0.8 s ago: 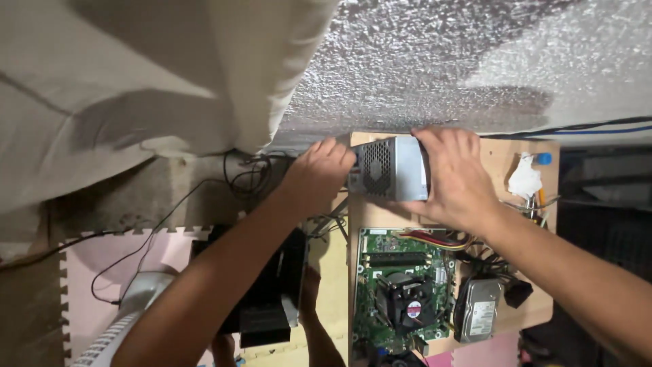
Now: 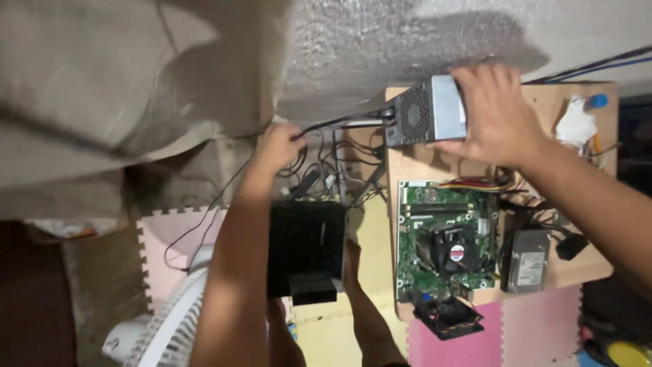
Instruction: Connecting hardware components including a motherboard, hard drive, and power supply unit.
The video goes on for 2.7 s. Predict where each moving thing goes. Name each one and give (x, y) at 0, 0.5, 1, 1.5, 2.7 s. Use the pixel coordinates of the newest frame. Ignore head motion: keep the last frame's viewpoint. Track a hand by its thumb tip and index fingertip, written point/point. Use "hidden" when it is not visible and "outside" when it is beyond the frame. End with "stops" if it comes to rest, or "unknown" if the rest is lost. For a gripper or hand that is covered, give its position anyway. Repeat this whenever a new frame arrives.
black power cord: (326, 124) (308, 126) (321, 188) (266, 210) outside
left hand: (308, 140)/(302, 131) (303, 163)/(298, 159) (302, 224)/(310, 212) (257, 229)/(265, 221) outside
right hand: (432, 146)/(458, 72) (354, 215)/(362, 182) (336, 189)/(333, 196) (317, 266)/(311, 209) outside

